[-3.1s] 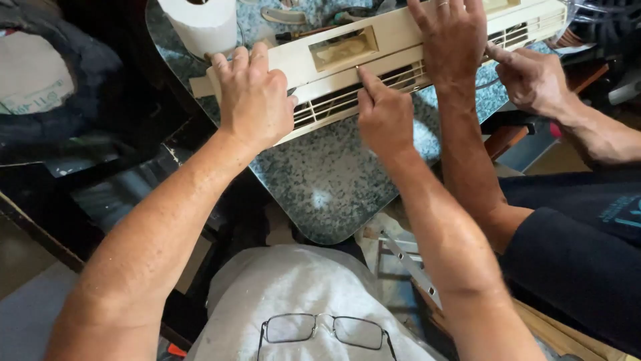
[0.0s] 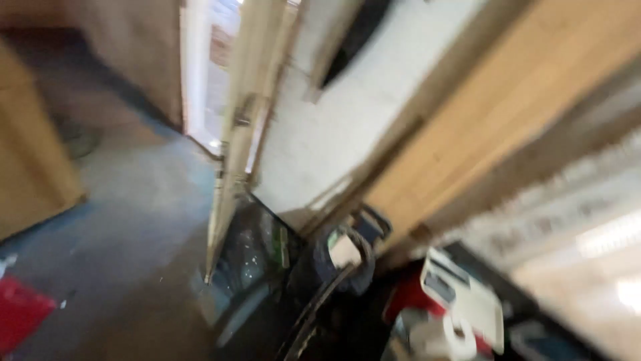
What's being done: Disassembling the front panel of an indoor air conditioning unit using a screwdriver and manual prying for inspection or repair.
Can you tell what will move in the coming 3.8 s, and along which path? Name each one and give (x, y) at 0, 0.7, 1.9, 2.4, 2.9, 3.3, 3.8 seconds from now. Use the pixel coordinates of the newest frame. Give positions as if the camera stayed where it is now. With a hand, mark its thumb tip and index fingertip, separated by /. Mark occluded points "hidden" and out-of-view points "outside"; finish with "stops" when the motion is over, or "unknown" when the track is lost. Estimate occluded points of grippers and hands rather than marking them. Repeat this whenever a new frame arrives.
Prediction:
left hand: (483, 357)/(484, 331) outside outside outside outside stops

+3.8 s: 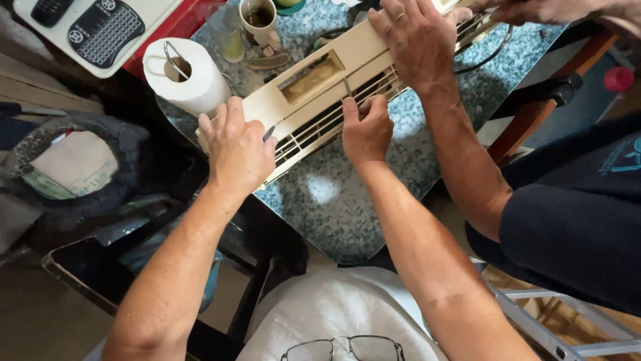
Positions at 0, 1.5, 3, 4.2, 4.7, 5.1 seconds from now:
cream air conditioner housing: (373, 58) (382, 64) (382, 64) (381, 63) (383, 66) (387, 68)
thin metal prying tool: (351, 94) (354, 100) (352, 95) (353, 92) (360, 94) (377, 88)
small dark-handled screwdriver: (268, 133) (282, 162) (331, 113) hidden hidden hidden
left hand: (275, 141)/(257, 132) (287, 171)/(272, 178) (334, 119)/(329, 114) (316, 107)/(319, 96) (319, 106)/(316, 103) (319, 108)/(321, 114)
right hand: (387, 38)/(378, 7) (348, 106)/(360, 118) (350, 104)/(360, 116) (355, 97)/(364, 112) (359, 100)/(372, 112) (372, 93)/(387, 98)

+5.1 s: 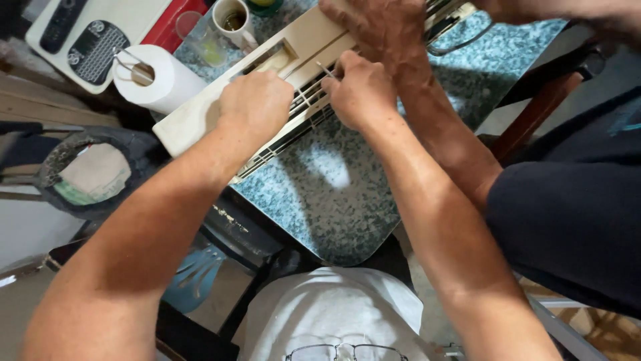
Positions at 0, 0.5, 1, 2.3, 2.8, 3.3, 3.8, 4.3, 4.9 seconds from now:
cream air conditioner housing: (330, 50) (318, 43) (310, 30) (324, 35) (319, 34) (317, 28) (319, 26) (328, 29) (329, 24)
thin metal prying tool: (330, 73) (318, 55) (302, 56) (313, 64) (328, 48) stops
left hand: (272, 99)/(278, 106) (267, 97)/(280, 103) (268, 91)/(281, 101) (269, 93)/(279, 104) (267, 93)/(276, 103) (271, 90)/(272, 101) (270, 91)/(271, 101) (274, 91)/(275, 100) (264, 76)/(267, 74)
right hand: (324, 79)/(342, 83) (322, 52)/(332, 59) outside outside (333, 52)/(358, 51) (330, 59)/(349, 70) (334, 61)/(351, 78) (335, 63)/(350, 81) (332, 60)/(355, 78)

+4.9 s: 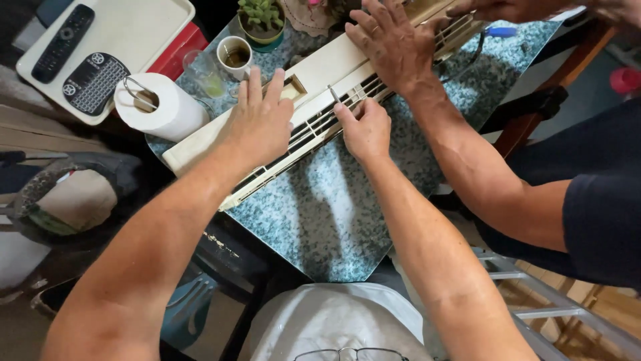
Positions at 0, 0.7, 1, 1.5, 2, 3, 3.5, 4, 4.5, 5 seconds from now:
cream air conditioner housing: (337, 76) (333, 78) (335, 81) (342, 84) (339, 87) (356, 93) (348, 106) (354, 103) (355, 97) (349, 102)
thin metal prying tool: (337, 98) (337, 101) (337, 98) (328, 117) (334, 212) hidden hidden hidden hidden hidden
small dark-handled screwdriver: hidden hidden (199, 116) (159, 155) (161, 163) (178, 184) (189, 200) (188, 187) (195, 199) (232, 153)
left hand: (278, 123)/(280, 120) (276, 118)/(268, 120) (212, 120)/(195, 123) (189, 155)/(177, 159) (181, 157)/(184, 165) (200, 194)/(205, 187) (214, 211)/(213, 204) (222, 195)/(209, 197) (211, 196)/(205, 203) (244, 151)/(229, 170)
right hand: (338, 106)/(359, 122) (337, 108)/(350, 112) (337, 106)/(352, 107) (331, 128)/(349, 132) (337, 218)/(340, 212) (238, 228)/(257, 216) (225, 239)/(243, 238) (234, 240)/(253, 242) (258, 235)/(276, 228) (237, 245)/(242, 223)

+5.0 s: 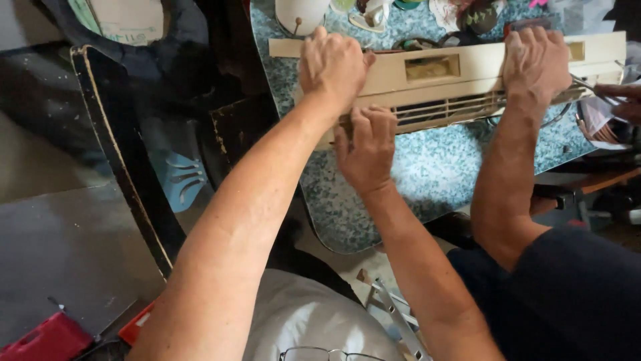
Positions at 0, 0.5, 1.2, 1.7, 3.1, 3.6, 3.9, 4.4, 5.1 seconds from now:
small dark-handled screwdriver: (365, 52) (364, 47) (359, 46) (359, 51) (293, 82) hidden hidden hidden hidden
left hand: (378, 58)/(346, 66) (368, 47)/(348, 59) (367, 46)/(344, 59) (365, 46)/(345, 52) (296, 87)/(296, 83) (320, 85)/(316, 93) (341, 74)/(330, 73) (386, 100)/(387, 42) (389, 107)/(383, 44)
right hand: (337, 128)/(352, 112) (333, 123)/(353, 121) (334, 121)/(357, 124) (336, 122)/(357, 122) (343, 127)/(352, 117) (344, 125)/(353, 118) (347, 118)/(356, 112) (353, 137)/(366, 118) (359, 224)/(366, 217)

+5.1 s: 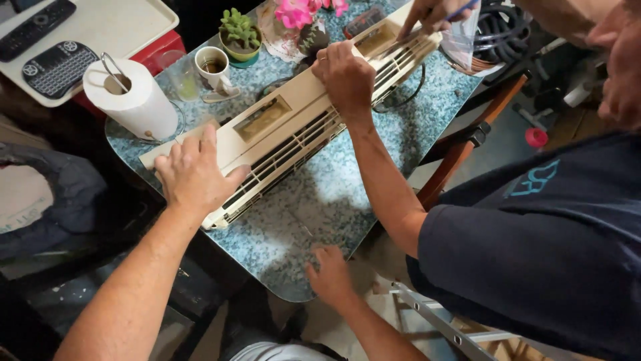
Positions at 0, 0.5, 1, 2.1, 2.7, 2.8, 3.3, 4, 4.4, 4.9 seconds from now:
thin metal prying tool: (303, 227) (303, 227) (316, 228) (245, 180) (227, 172) (225, 174) (219, 172) (228, 168) (234, 175) (236, 173)
left hand: (247, 168)/(209, 124) (247, 160)/(207, 122) (240, 148)/(207, 132) (226, 172)/(204, 150) (224, 169)/(202, 154) (225, 169)/(202, 155) (219, 174)/(203, 153) (214, 159)/(189, 128) (215, 158)/(187, 145) (216, 155)/(187, 143)
right hand: (308, 264)/(313, 253) (314, 244)/(325, 227) (319, 235)/(322, 237) (268, 186)/(255, 174) (249, 173)/(244, 173) (250, 176)/(243, 175) (241, 176)/(233, 171) (237, 172)/(237, 162) (243, 176)/(249, 180) (243, 175)/(251, 176)

